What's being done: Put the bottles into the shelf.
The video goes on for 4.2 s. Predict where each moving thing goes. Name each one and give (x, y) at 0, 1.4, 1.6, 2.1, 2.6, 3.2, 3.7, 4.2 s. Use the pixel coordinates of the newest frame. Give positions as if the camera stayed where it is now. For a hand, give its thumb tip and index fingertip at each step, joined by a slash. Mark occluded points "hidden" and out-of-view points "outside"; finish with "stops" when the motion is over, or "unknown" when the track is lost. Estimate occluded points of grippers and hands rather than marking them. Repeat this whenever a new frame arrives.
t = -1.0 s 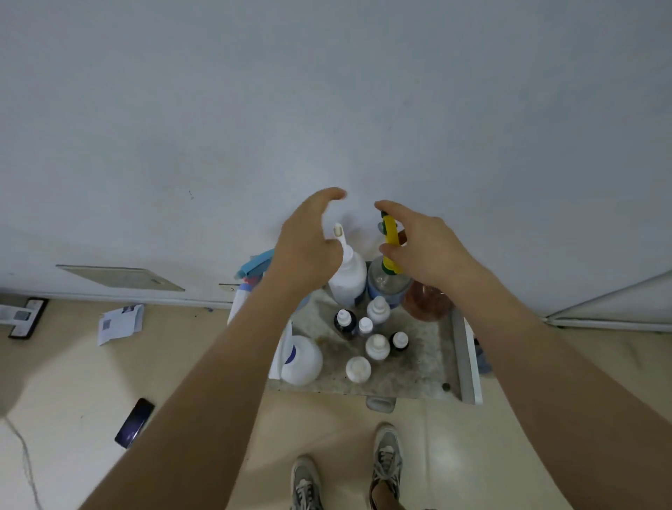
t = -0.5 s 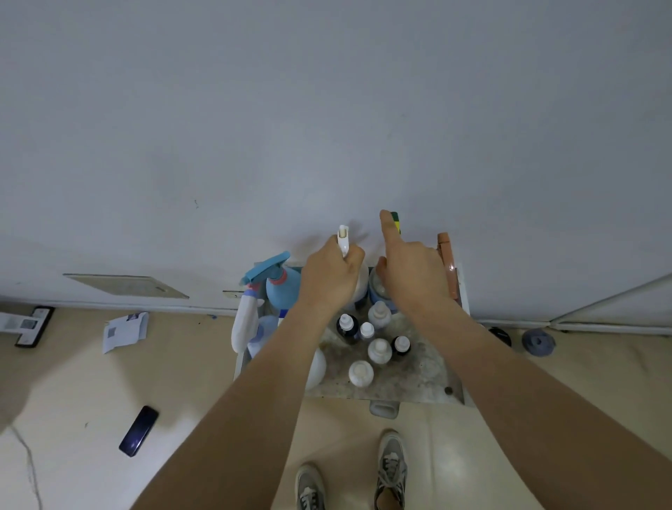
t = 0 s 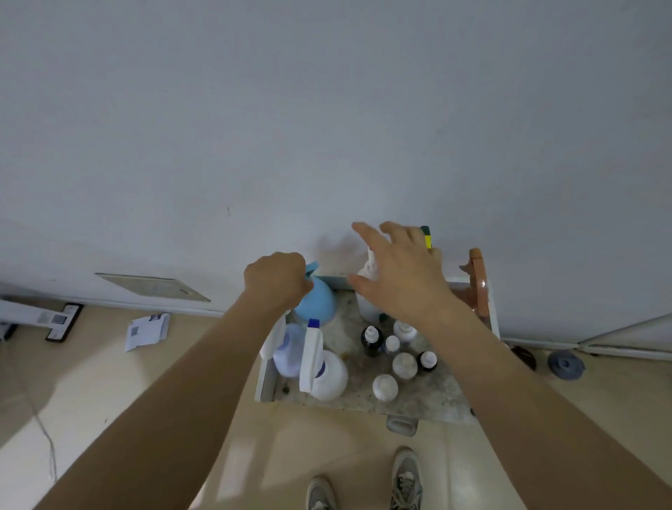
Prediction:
light blue spray bottle: (315, 300) (316, 288) (319, 290) (323, 293) (333, 297) stops
lavender spray bottle with white head: (287, 347) (282, 342) (279, 304) (296, 298) (294, 293) stops
white spray bottle with dark blue nozzle: (324, 373) (324, 373) (324, 373) (324, 373) (326, 361) (292, 345) stops
left hand: (311, 277)/(294, 279) (280, 323)/(270, 322) (275, 278)/(261, 287) (297, 272)/(280, 276) (295, 357)/(334, 330) (265, 326)/(261, 315) (260, 339)/(253, 308) (389, 403)/(381, 370)
right hand: (356, 269)/(361, 216) (312, 283)/(328, 267) (316, 276)/(328, 276) (317, 270)/(325, 282) (291, 384)/(310, 354) (275, 333)/(272, 321) (348, 343)/(350, 317) (414, 362)/(417, 330)

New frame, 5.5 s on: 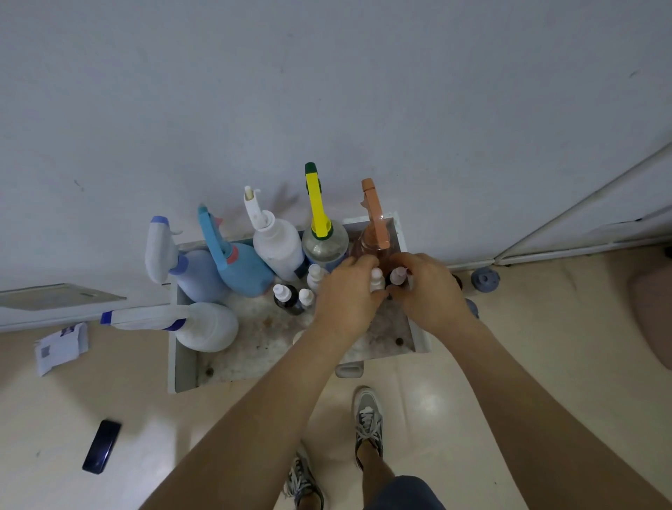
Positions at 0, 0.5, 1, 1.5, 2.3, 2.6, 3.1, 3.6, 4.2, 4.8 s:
small clear bottle with white cap: (306, 300) hidden hidden hidden (329, 287) (320, 284) stops
small pale bottle with white spray top: (316, 278) (325, 283) (354, 297) (352, 292) (346, 287) (344, 286) (344, 286) hidden hidden hidden
small white round bottle: (299, 338) (299, 338) (299, 338) (299, 338) (299, 338) (299, 338) (297, 339) (289, 294) (294, 289) (298, 285)
left hand: (379, 282)/(373, 271) (319, 272)/(320, 261) (337, 298)/(338, 296) (349, 278)/(346, 272) (320, 286)/(320, 290) (321, 288)/(328, 278) (280, 298)/(285, 291) (275, 296)/(278, 286) (272, 286)/(280, 287) (306, 281)/(297, 289)
right hand: (391, 283)/(387, 266) (370, 283)/(370, 274) (374, 284)/(372, 266) (371, 281)/(367, 262) (346, 300)/(338, 286) (335, 329)/(328, 304) (314, 355)/(317, 343) (293, 279)/(291, 270) (324, 279)/(325, 282) (325, 272)/(323, 273)

